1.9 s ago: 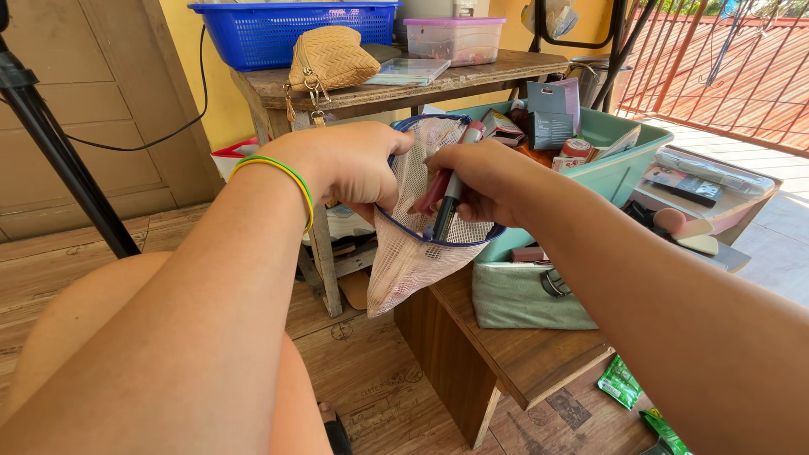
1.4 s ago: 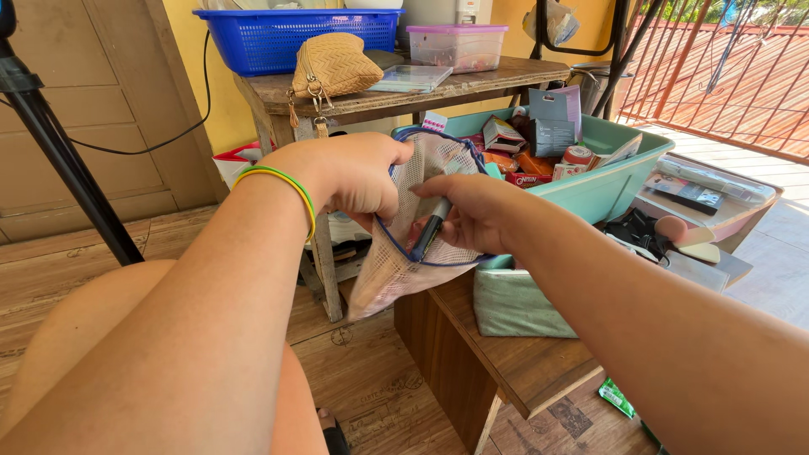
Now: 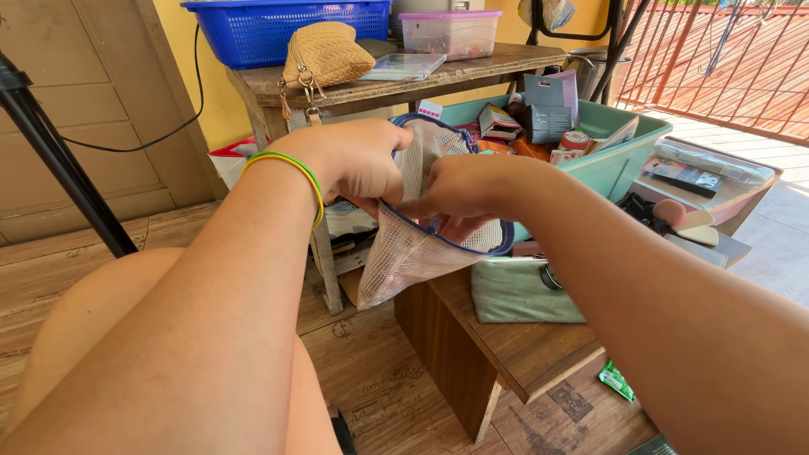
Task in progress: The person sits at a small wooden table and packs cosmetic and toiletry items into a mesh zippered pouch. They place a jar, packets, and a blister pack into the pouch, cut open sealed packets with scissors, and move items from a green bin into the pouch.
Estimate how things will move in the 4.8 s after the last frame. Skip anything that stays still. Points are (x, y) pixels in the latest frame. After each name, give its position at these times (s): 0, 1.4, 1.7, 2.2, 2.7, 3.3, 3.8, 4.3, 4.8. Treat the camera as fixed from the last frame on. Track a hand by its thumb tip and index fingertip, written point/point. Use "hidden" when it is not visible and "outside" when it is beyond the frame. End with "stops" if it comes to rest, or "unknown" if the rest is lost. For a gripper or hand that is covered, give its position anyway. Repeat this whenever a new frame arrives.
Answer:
white mesh pouch with blue zipper: (427, 234) (434, 227) (438, 224) (440, 222) (436, 225) (441, 225) (439, 226) (442, 240) (431, 228)
pink and white cosmetic item: (542, 249) (542, 249) (542, 249) (545, 246) (510, 185) hidden hidden hidden hidden
metal eyelash curler: (551, 277) (551, 277) (551, 277) (551, 277) (551, 277) (567, 281) (573, 214) (442, 192) hidden
left hand: (401, 198)/(416, 167) (408, 206)/(418, 147) (405, 206)/(413, 172) (403, 208)/(419, 165) (413, 205)/(422, 153) (413, 207)/(424, 150) (412, 210)/(420, 145) (427, 210)/(432, 157) (415, 210)/(417, 168)
right hand: (404, 212)/(432, 220) (475, 184)/(480, 186) (551, 249)/(555, 235) (558, 245)/(540, 230) (521, 166)/(507, 149) (571, 302)/(558, 266) (575, 224)/(604, 216) (432, 152)/(431, 159) (551, 281)/(554, 262)

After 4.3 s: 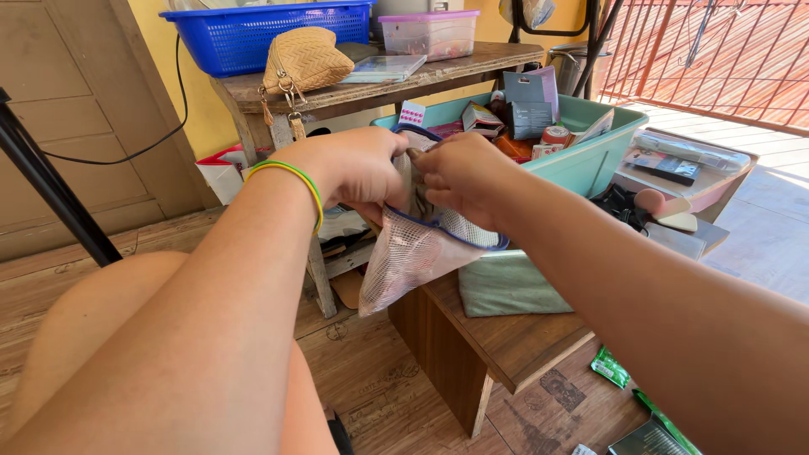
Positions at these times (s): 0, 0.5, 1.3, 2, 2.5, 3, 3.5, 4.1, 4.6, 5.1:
white mesh pouch with blue zipper: (423, 238) (413, 226) (413, 229) (407, 228) (407, 230) (407, 236) (424, 266) (413, 250) (430, 228) (475, 219)
bunch of white, beige and black makeup sticks: (516, 255) (516, 255) (516, 255) (516, 255) (507, 255) (501, 187) (420, 224) (420, 227) hidden hidden
green cloth drawstring bag: (512, 286) (512, 286) (512, 286) (512, 286) (512, 286) (512, 286) (512, 286) (512, 286) (512, 286) (639, 277)
left hand: (406, 208)/(411, 156) (394, 208)/(397, 168) (390, 209)/(399, 157) (380, 209)/(393, 150) (379, 214)/(395, 156) (382, 215)/(396, 185) (399, 227)/(426, 188) (401, 206)/(414, 181) (395, 185)/(401, 163) (428, 151)/(470, 126)
right hand: (411, 150)/(411, 158) (535, 274)/(538, 255) (539, 265)/(541, 257) (534, 282)/(512, 235) (528, 269)/(501, 246) (479, 200)/(474, 185) (415, 171)/(402, 201) (440, 233)/(441, 230) (513, 182)/(523, 162) (581, 265)/(594, 260)

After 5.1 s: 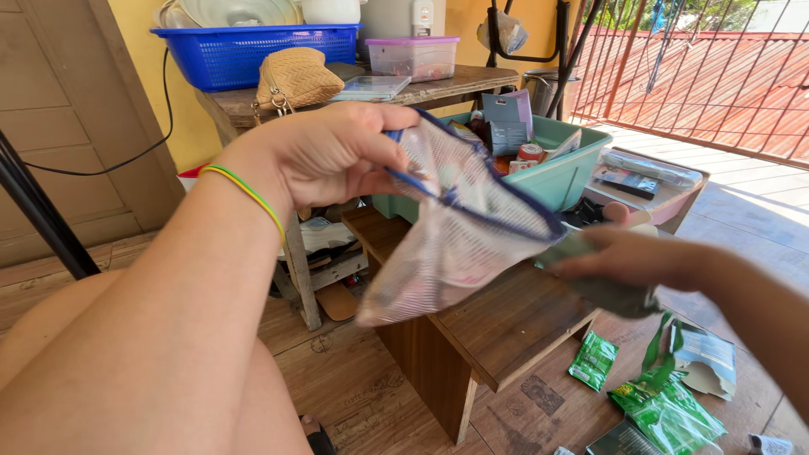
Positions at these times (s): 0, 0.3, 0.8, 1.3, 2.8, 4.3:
white mesh pouch with blue zipper: (455, 225) (538, 248) (526, 279) (529, 285) (501, 287) (473, 263)
green cloth drawstring bag: (600, 276) (661, 147) (558, 181) (513, 128) (517, 100) (479, 249)
left hand: (412, 162)/(450, 141) (484, 183)/(513, 162) (475, 252)/(488, 205) (507, 215)/(498, 203) (425, 222)/(455, 218) (410, 207)/(412, 203)
right hand: (553, 269)/(565, 265) (624, 127)/(614, 150) (559, 220)/(575, 172) (516, 186)/(531, 130) (476, 132)/(491, 111) (542, 231)/(542, 228)

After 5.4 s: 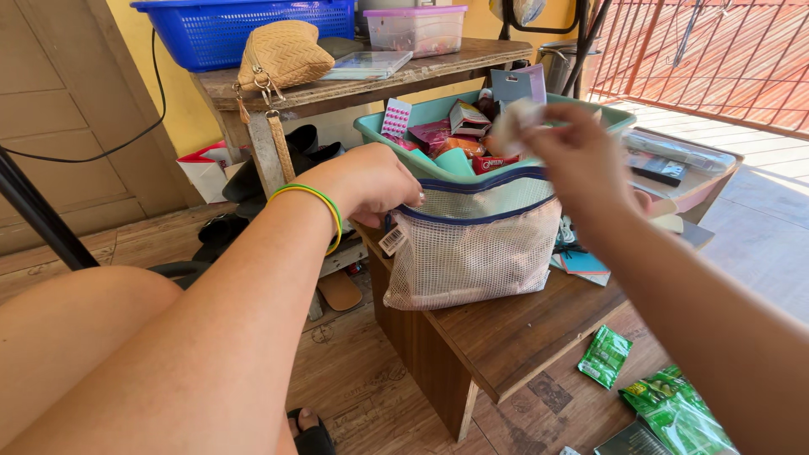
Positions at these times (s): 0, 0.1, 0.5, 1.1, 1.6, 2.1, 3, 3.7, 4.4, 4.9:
green cloth drawstring bag: hidden hidden hidden hidden hidden hidden (484, 231) (491, 233) (498, 234) (503, 236)
small round white jar: (516, 126) (442, 184) (460, 274) (454, 275) (464, 279) (463, 279) (458, 276) (460, 275) (464, 279) (466, 282)
small black clips: hidden hidden hidden hidden hidden (564, 239) (559, 64) (475, 221) (592, 136) hidden
left hand: (422, 201)/(412, 205) (423, 200)/(423, 202) (420, 203)/(406, 210) (415, 204)/(411, 210) (423, 205)/(423, 205) (420, 194)/(427, 184) (419, 195)/(430, 182) (423, 206)/(426, 190) (455, 220)/(458, 206) (530, 100)/(533, 87)
right hand: (526, 131)/(535, 118) (508, 141)/(518, 143) (541, 215)/(570, 203) (484, 141)/(553, 140) (620, 206)/(635, 211) (572, 259)/(550, 229) (615, 52)/(622, 43) (487, 236)/(466, 218) (631, 116)/(625, 115) (632, 181)/(636, 174)

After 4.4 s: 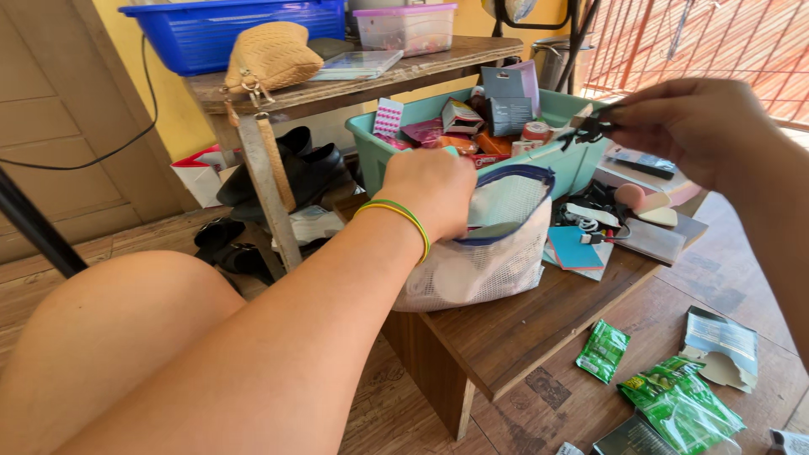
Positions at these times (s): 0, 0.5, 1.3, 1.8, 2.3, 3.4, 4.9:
small round white jar: (459, 277) (462, 280) (462, 280) (459, 284) (460, 287) (456, 287) (453, 293)
brown eyeshadow palette: (651, 240) (651, 240) (651, 240) (651, 240) hidden (658, 117) (433, 233)
left hand: (449, 217)/(453, 203) (523, 94)/(525, 81) (502, 165)/(504, 145) (411, 225)/(405, 207) (406, 217)/(427, 198) (409, 205)/(403, 200) (431, 142)/(428, 142)
right hand: (625, 110)/(619, 109) (627, 175)/(631, 169) (577, 183)/(578, 183) (535, 197)/(555, 194) (541, 202)/(553, 189) (694, 133)/(708, 142) (537, 118)/(547, 110)

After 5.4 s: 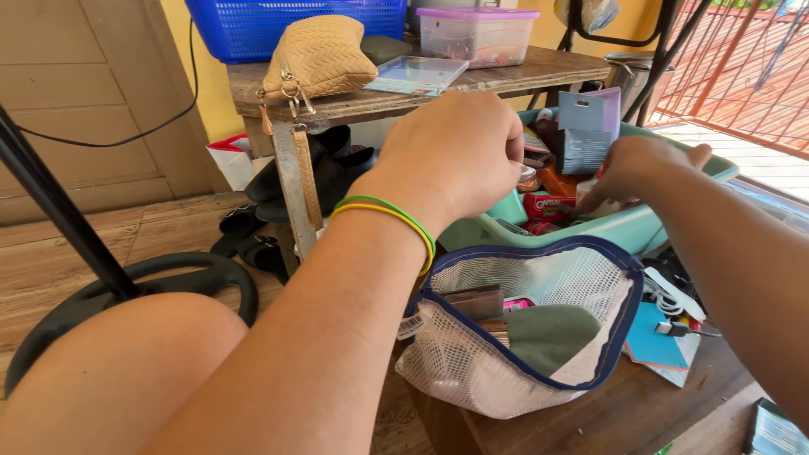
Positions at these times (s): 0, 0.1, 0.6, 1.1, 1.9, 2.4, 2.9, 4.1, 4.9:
small white jar with pink label: (597, 197) (588, 170) (614, 165) (682, 214) (651, 233) (623, 229) (606, 228) (570, 213) (566, 215)
left hand: (496, 164)/(505, 169) (511, 175)/(513, 161) (612, 204)/(592, 135) (657, 257)/(686, 160) (644, 300)/(681, 202) (615, 290)/(631, 202) (596, 278)/(612, 197) (565, 270)/(574, 182) (560, 279)/(559, 198)
right hand: (572, 210)/(606, 182) (571, 185)/(609, 145) (657, 162)/(685, 132) (709, 256)/(757, 197) (701, 247)/(720, 245) (657, 239)/(706, 244) (647, 208)/(668, 236) (728, 198)/(772, 248) (742, 179)/(713, 212)

